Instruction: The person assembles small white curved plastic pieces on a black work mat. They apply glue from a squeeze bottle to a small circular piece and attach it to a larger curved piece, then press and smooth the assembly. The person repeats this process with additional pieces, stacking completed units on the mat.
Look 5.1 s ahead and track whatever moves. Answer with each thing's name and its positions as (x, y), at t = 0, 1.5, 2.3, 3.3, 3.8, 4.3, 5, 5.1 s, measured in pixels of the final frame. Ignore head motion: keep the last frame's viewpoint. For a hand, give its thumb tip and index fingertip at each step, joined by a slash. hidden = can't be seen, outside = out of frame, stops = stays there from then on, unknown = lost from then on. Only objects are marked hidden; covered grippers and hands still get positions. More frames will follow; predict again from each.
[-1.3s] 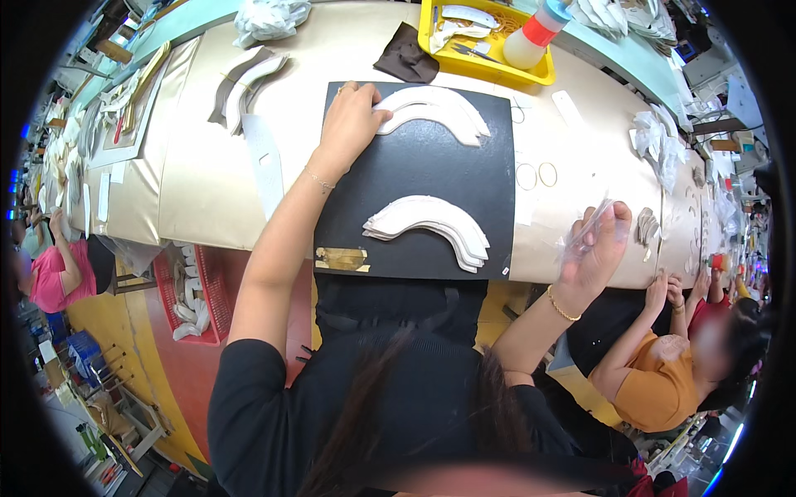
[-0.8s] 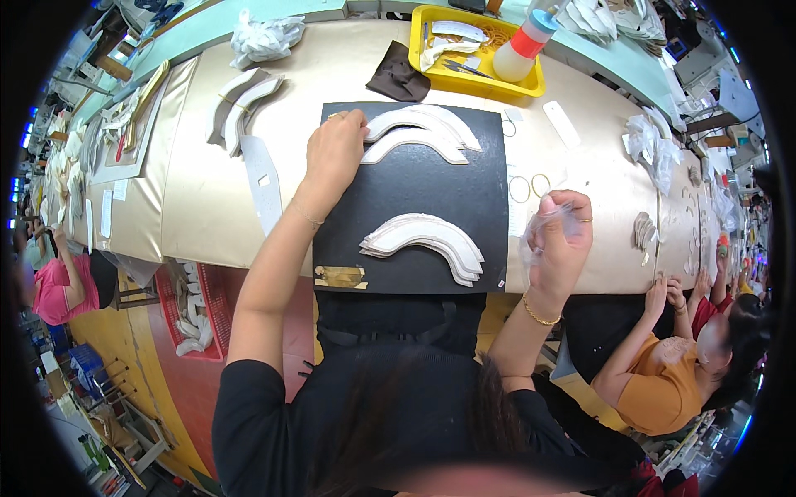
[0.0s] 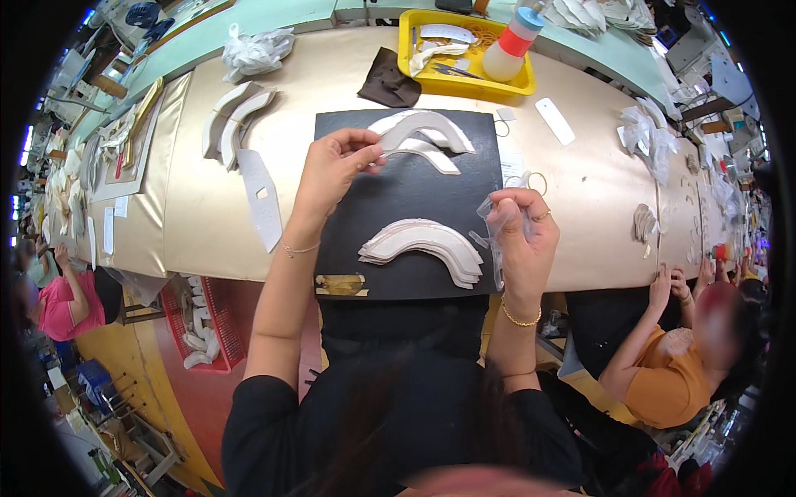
white curved piece: (423, 121) (441, 188) (421, 246) (417, 244) hidden hidden hidden hidden
white curved piece: (420, 148) (420, 148) (420, 148) (419, 148) (465, 222) (455, 237) (436, 211) (435, 211)
wad of clear plastic film: (502, 224) (482, 234) (622, 257) (562, 252) (503, 233) (488, 234) (478, 237) (477, 237)
left hand: (378, 147)/(377, 142) (429, 220)/(431, 201) (371, 259)/(365, 253) (394, 154)/(386, 139) (451, 234)/(450, 226) (440, 221)/(445, 224) (439, 226)/(445, 225) (439, 228)/(444, 226)
right hand: (493, 203)/(494, 199) (450, 214)/(452, 202) (647, 238)/(641, 242) (570, 214)/(577, 217) (480, 210)/(488, 208) (455, 222)/(464, 217) (445, 233)/(454, 215) (441, 235)/(454, 215)

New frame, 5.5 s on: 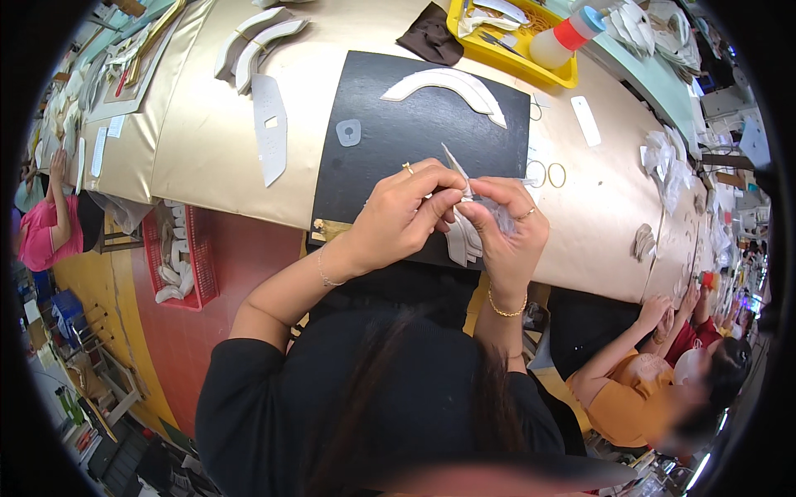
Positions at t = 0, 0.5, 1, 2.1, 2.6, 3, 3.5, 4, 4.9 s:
white curved piece: (459, 170) (467, 197) (432, 210) (458, 223) (458, 223) (458, 223) (458, 223) (458, 223) hidden
white curved piece: (440, 80) (440, 80) (440, 80) (491, 138) (473, 171) (477, 173) (477, 173) (474, 175) (436, 206)
wad of clear plastic film: (500, 216) (593, 240) (626, 252) (506, 195) (503, 211) (501, 216) (503, 216) (502, 218) (621, 266)
left hand: (455, 194)/(458, 195) (391, 201)/(393, 209) (375, 192)/(357, 196) (461, 155)/(458, 127) (461, 177)/(458, 144) (463, 180)/(461, 147) (464, 183)/(464, 149) (462, 184)/(461, 151) (384, 199)/(374, 187)
right hand: (458, 201)/(471, 187) (633, 215)/(625, 215) (658, 247)/(647, 244) (489, 162)/(488, 147) (476, 180)/(485, 165) (478, 181)/(485, 169) (478, 183)/(486, 174) (477, 183)/(487, 174) (654, 261)/(650, 260)

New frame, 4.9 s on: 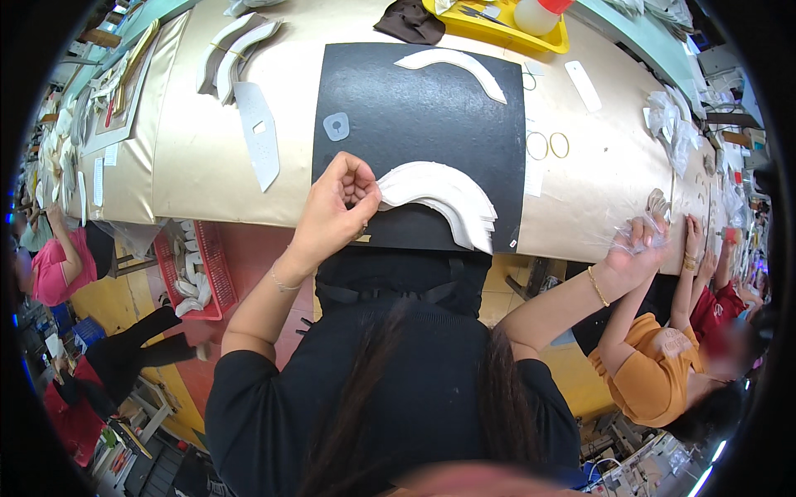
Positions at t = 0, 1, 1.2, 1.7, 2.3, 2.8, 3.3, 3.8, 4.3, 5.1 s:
white curved piece: (458, 58) (474, 67) (495, 81) (460, 109) (460, 113) (451, 174) (415, 199) hidden hidden hidden
wad of clear plastic film: (636, 236) (570, 189) (516, 153) (508, 168) (511, 175) (627, 215) (485, 210) (312, 258) (269, 293) (254, 261)
left hand: (380, 190)/(369, 178) (439, 80)/(425, 79) (449, 95)/(446, 97) (464, 136)/(469, 135) (464, 144)/(470, 142) (374, 177)/(378, 184) (361, 186)/(371, 157) (293, 200)/(362, 190) (253, 248)/(264, 231) (257, 252)/(273, 234)
right hand: (669, 228)/(665, 228) (571, 155)/(576, 154) (489, 127)/(497, 115) (463, 152)/(476, 129) (473, 149)/(478, 136) (659, 201)/(655, 195) (508, 185)/(496, 196) (286, 309)/(295, 247) (268, 291)/(265, 283) (243, 258)/(247, 242)

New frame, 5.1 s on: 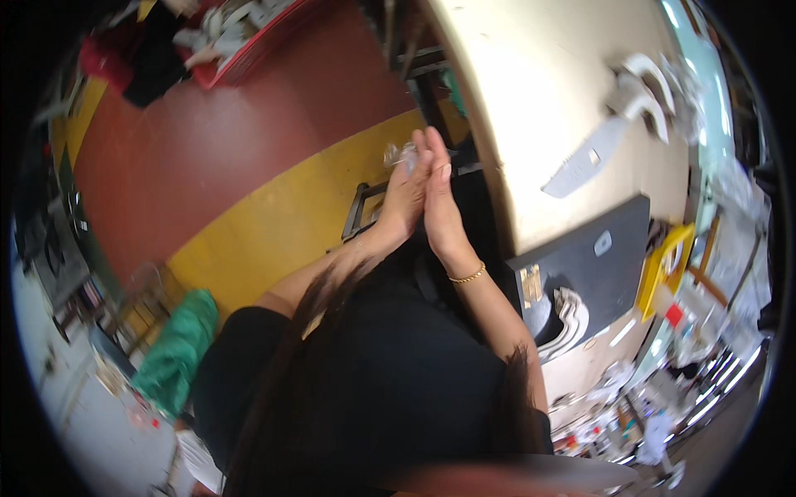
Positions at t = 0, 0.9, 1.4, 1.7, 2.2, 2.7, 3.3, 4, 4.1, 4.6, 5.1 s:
stack of white curved pieces: (571, 318) (571, 318) (566, 314) (563, 312) (558, 308) (557, 292) (566, 301) (564, 294) (565, 294) (560, 290) (553, 297)
left hand: (422, 158)/(436, 153) (489, 111)/(476, 107) (446, 107)/(433, 101) (437, 101)/(424, 95) (411, 104)/(402, 95) (544, 313)/(576, 282) (552, 298)/(583, 294) (557, 296)/(582, 292) (556, 295)/(582, 292) (549, 287)/(579, 285) (544, 287)/(575, 287)
right hand: (433, 165)/(426, 134) (498, 252)/(473, 224) (581, 297)/(578, 262) (595, 312)/(590, 285) (554, 327)/(584, 318) (549, 321)/(585, 313) (553, 318)/(587, 312) (554, 310)/(579, 305) (557, 310)/(580, 305) (549, 307)/(580, 302) (547, 313)/(570, 307)

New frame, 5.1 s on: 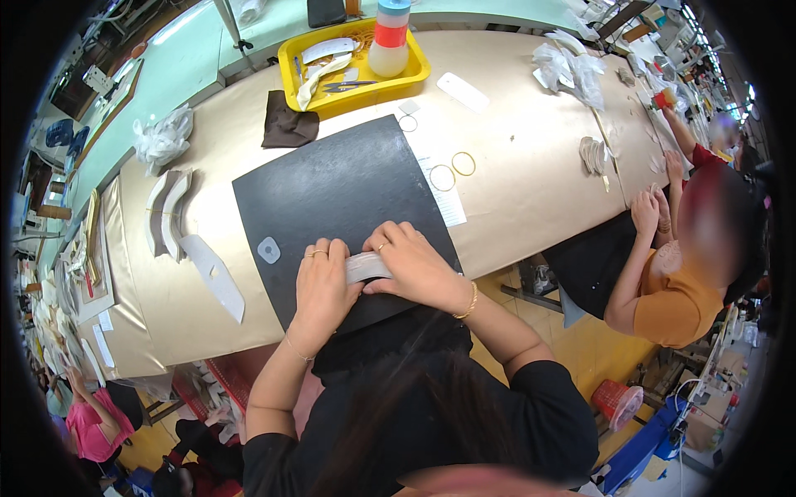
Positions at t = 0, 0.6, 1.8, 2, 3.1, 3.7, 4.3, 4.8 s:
stack of white curved pieces: (366, 266) (362, 244) (362, 235) (362, 233) (362, 244) (303, 233) (335, 257) (253, 254)
yellow rubber band: (463, 164) (463, 164) (463, 164) (470, 160) (315, 273) (288, 237) (314, 278) (243, 276)
left hand: (351, 281)/(344, 248) (353, 271)/(340, 229) (370, 250)/(349, 218) (367, 248)/(350, 219) (346, 254)/(359, 241) (267, 245)/(310, 217) (343, 278)/(317, 253) (268, 292)/(241, 270)
right hand: (371, 285)/(371, 248) (370, 263)/(359, 214) (486, 148)/(495, 139) (485, 153)/(496, 150) (381, 284)/(392, 154) (454, 164)/(381, 141) (335, 279)/(313, 190) (284, 238)/(245, 211)

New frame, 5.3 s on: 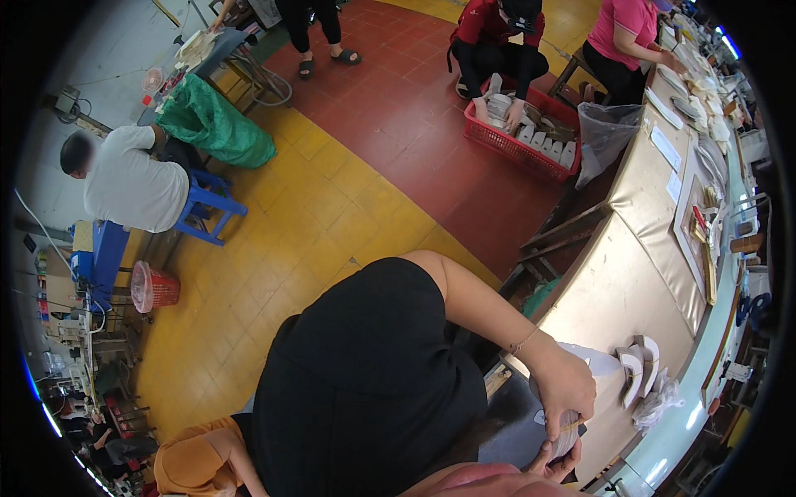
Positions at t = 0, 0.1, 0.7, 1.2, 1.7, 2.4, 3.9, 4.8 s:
stack of white curved pieces: (566, 430) (568, 430) (546, 438) (660, 375) stops
yellow rubber band: (568, 427) (571, 427) (544, 437) (656, 369) hidden hidden hidden hidden
small gray rounded piece with hole: (544, 416) (544, 416) (544, 416) (544, 416) (544, 416) (531, 429) (486, 467) (477, 473)
left hand: (544, 440)/(568, 418) (546, 439)/(569, 417) (528, 435)/(552, 425) (660, 370)/(659, 357) (595, 353)/(605, 332) (535, 424)/(543, 417) (486, 466)/(487, 463) (479, 473)/(476, 470)
right hand: (550, 440)/(578, 435) (550, 442)/(580, 438) (523, 444)/(556, 444) (478, 450)/(489, 456) (487, 451)/(497, 454) (529, 436)/(531, 435) outside outside

